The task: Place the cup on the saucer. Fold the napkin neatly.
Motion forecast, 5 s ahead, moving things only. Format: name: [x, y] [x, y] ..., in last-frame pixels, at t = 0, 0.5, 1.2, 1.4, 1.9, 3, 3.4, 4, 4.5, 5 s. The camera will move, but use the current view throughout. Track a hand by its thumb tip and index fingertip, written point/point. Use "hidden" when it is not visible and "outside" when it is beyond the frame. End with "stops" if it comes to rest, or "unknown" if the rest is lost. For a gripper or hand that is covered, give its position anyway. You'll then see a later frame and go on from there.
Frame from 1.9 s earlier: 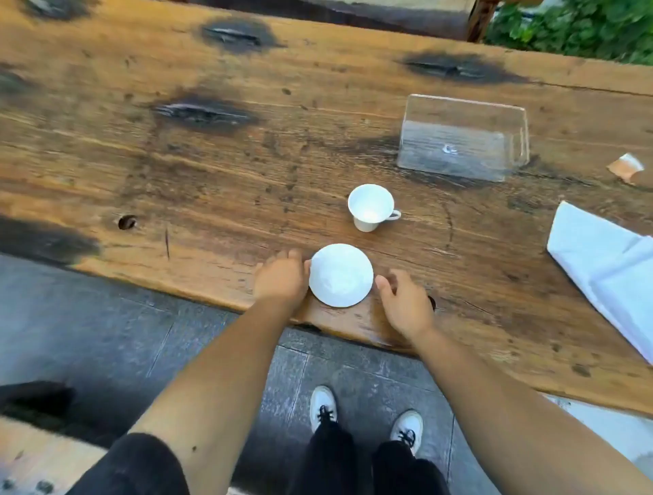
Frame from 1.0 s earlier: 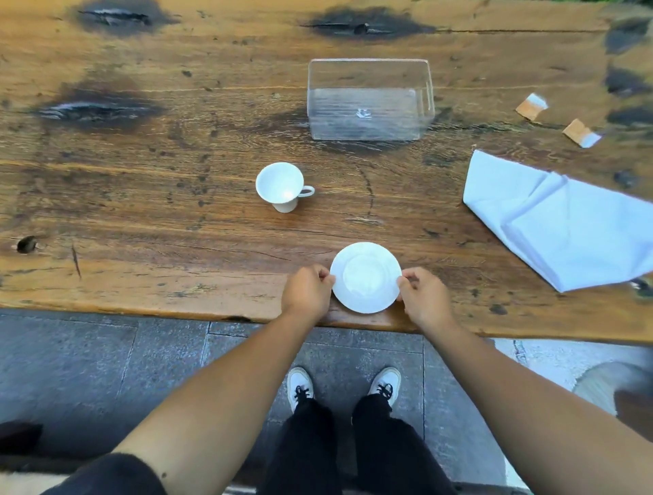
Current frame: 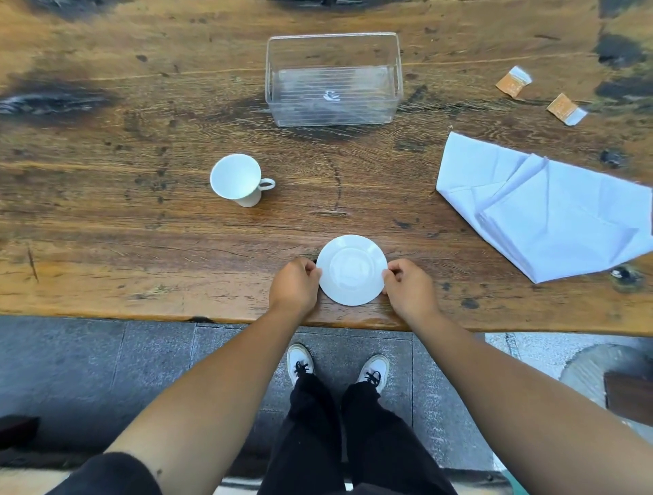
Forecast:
white teacup: [237, 180] [237, 180] [237, 180] [239, 180] [263, 180] [357, 267] [356, 267] stops
left hand: [316, 266]/[315, 271] [312, 263]/[310, 273] [193, 180]/[202, 179] [202, 177]/[214, 176] [227, 183]/[241, 183] [324, 265]/[333, 269] [322, 264]/[332, 267] [308, 252]/[317, 260] [451, 209]/[448, 159] [534, 197]/[526, 160]
right hand: [386, 270]/[384, 271] [390, 262]/[393, 268] [272, 169]/[264, 170] [271, 172]/[264, 172] [297, 176]/[281, 175] [388, 263]/[371, 266] [386, 264]/[370, 265] [396, 256]/[384, 256] [517, 237]/[526, 216] [595, 212]/[588, 193]

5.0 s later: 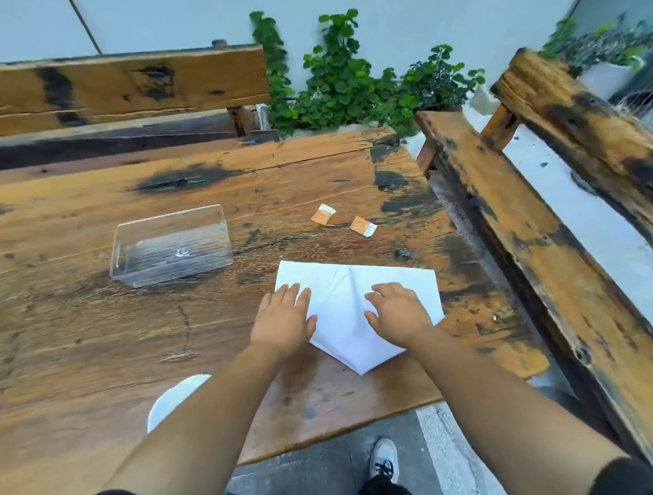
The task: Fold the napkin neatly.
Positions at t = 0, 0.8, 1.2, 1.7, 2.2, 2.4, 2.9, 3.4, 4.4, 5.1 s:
white cloth napkin: [357, 311] [357, 318] [356, 311] [390, 296] [385, 243] [378, 203] [363, 276] [377, 364] [355, 349] [353, 349]
left hand: [314, 313]/[305, 285] [336, 273]/[352, 254] [328, 267]/[342, 256] [305, 306]/[295, 295] [257, 200]/[265, 209] [230, 121]/[247, 125] [263, 356]/[286, 341] [294, 415]/[308, 419] [272, 317]/[256, 305] [333, 346]/[313, 320]
right hand: [367, 311]/[367, 294] [390, 289]/[384, 287] [441, 303]/[438, 299] [512, 272]/[513, 274] [524, 142]/[516, 143] [546, 77]/[535, 78] [531, 293]/[524, 291] [500, 346]/[498, 347] [419, 280]/[422, 269] [432, 327]/[448, 306]

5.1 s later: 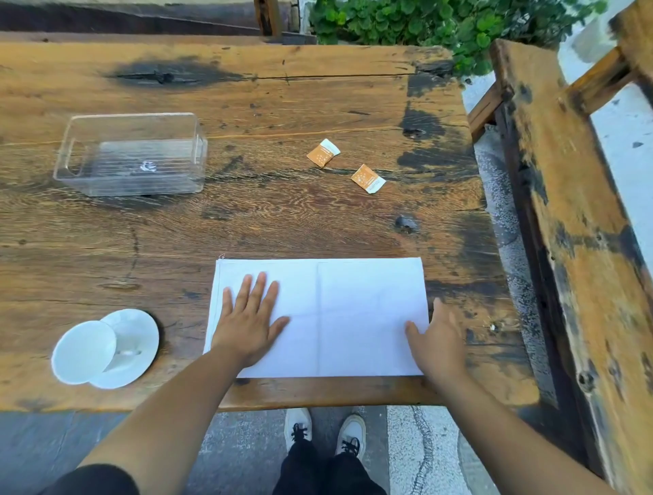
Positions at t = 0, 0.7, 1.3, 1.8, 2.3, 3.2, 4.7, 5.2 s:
white cloth napkin: [318, 317] [356, 316] [353, 317] [328, 315] [324, 314] [339, 324] stops
left hand: [284, 315]/[271, 279] [305, 325]/[292, 287] [319, 328]/[300, 290] [310, 330]/[295, 292] [246, 346]/[239, 312] [297, 335]/[306, 304] [289, 303]/[284, 297] [328, 349]/[329, 308]
right hand: [409, 321]/[439, 301] [458, 301]/[460, 310] [405, 284]/[409, 286] [306, 310]/[311, 308] [276, 317]/[284, 319] [375, 372]/[382, 352] [389, 299]/[401, 301] [344, 339]/[360, 303]

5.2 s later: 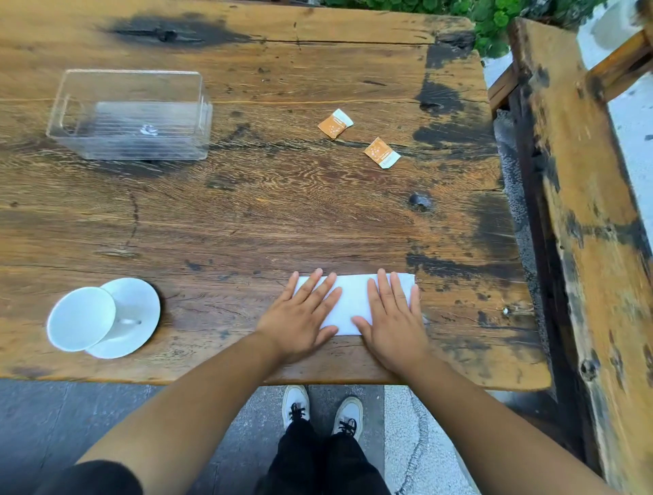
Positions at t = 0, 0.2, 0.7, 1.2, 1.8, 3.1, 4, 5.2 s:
white cloth napkin: [353, 303] [352, 299] [348, 293] [337, 316] [343, 340] [339, 312] [310, 328] [244, 318]
left hand: [337, 326]/[339, 285] [339, 326]/[334, 283] [341, 341]/[318, 301] [315, 373]/[317, 320] [313, 397]/[324, 365] [316, 302]/[298, 293] [297, 341]/[296, 297] [212, 331]/[216, 289]
right hand: [354, 316]/[371, 281] [358, 314]/[372, 277] [371, 324]/[378, 288] [365, 405]/[352, 336] [365, 390]/[359, 368] [361, 305]/[379, 298] [314, 344]/[322, 308] [229, 334]/[242, 293]

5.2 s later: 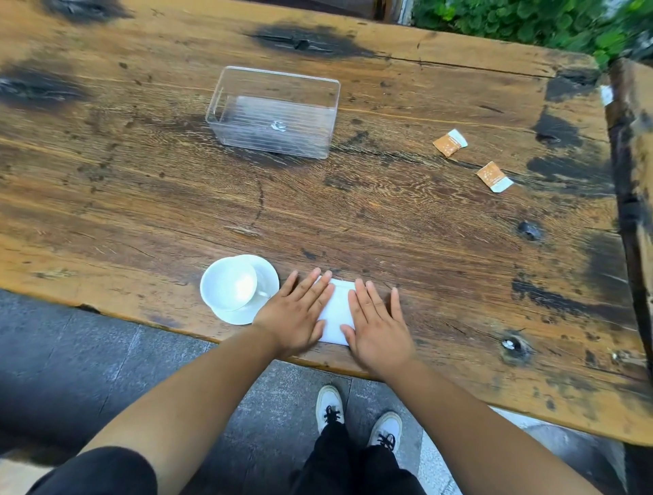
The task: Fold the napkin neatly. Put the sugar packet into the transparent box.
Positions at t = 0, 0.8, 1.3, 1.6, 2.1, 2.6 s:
orange and white sugar packet: [450, 142] [450, 142] [450, 142] [456, 142] [438, 131] [261, 80]
orange and white sugar packet: [495, 177] [495, 177] [491, 173] [486, 177] [480, 164] [313, 95]
left hand: [326, 317]/[331, 280] [408, 240]/[398, 196] [455, 153]/[439, 141] [456, 144]/[441, 131] [449, 131]/[434, 124] [270, 75]/[258, 81]
right hand: [343, 323]/[353, 287] [455, 247]/[471, 224] [495, 177]/[505, 170] [492, 174]/[503, 163] [482, 158]/[490, 156] [316, 85]/[324, 81]

